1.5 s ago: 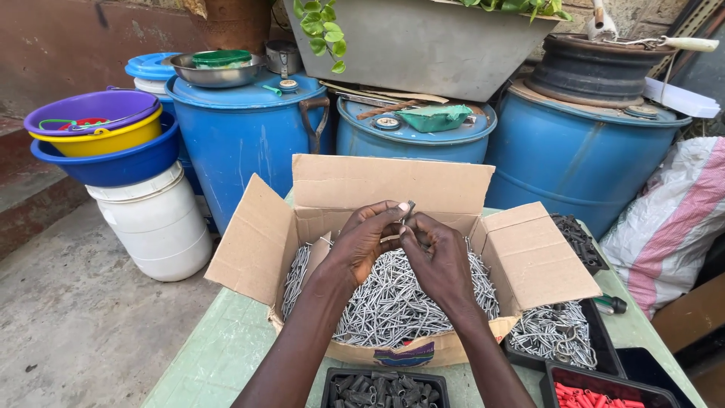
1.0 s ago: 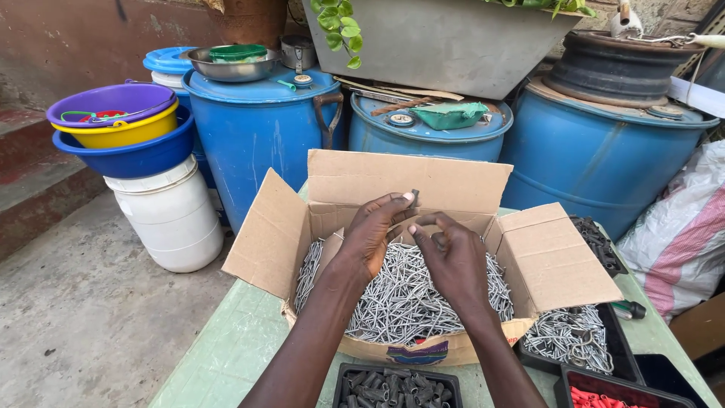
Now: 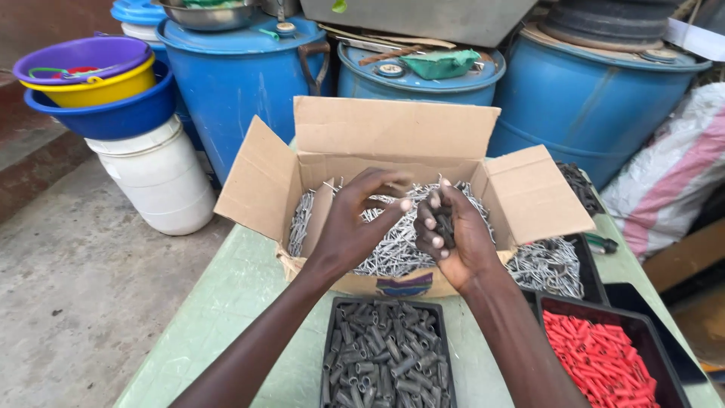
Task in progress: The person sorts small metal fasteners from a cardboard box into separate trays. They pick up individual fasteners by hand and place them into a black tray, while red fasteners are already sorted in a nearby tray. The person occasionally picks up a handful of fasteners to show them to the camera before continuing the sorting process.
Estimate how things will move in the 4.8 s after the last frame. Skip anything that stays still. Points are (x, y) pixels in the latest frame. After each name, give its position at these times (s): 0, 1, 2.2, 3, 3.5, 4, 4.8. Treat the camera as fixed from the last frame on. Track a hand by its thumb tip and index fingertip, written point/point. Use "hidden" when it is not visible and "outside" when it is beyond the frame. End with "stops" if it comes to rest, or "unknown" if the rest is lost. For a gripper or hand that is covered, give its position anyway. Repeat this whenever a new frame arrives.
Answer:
small red plastic fastener: hidden hidden hidden hidden hidden (397, 225) (411, 200)
left hand: (409, 205)/(410, 178) (365, 319)/(390, 308) (373, 229)/(386, 209) (385, 280)/(376, 248) (391, 288)/(374, 252) (394, 257)/(394, 237) (407, 203)/(413, 196)
right hand: (441, 180)/(430, 205) (459, 283)/(428, 299) (423, 256)/(406, 221) (405, 258)/(368, 214) (402, 226)/(387, 190) (415, 208)/(419, 180) (438, 192)/(435, 172)

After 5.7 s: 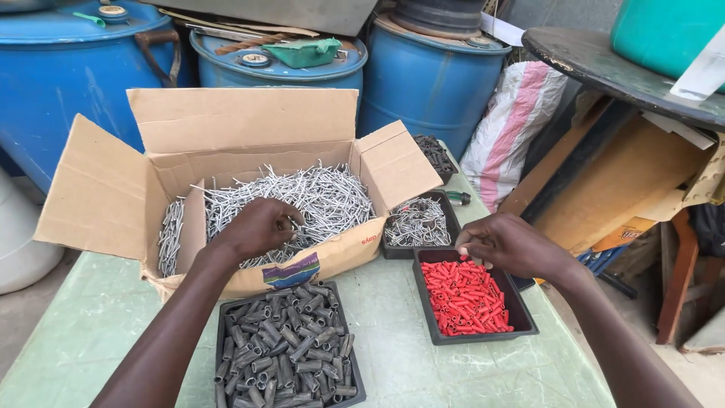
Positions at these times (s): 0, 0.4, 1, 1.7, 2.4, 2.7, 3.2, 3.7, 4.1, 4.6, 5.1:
left hand: (289, 237)/(303, 225) (289, 235)/(301, 226) (278, 260)/(275, 239) (266, 242)/(268, 231) (255, 234)/(275, 206) (266, 224)/(279, 201) (274, 239)/(288, 199) (293, 243)/(299, 206) (298, 244)/(303, 212) (301, 244)/(305, 218) (305, 246)/(302, 222)
right hand: (469, 248)/(454, 250) (441, 195)/(430, 189) (298, 209)/(285, 205) (289, 229)/(294, 221) (282, 196)/(303, 188) (293, 189)/(297, 179) (298, 190)/(304, 183) (296, 191)/(306, 187) stops

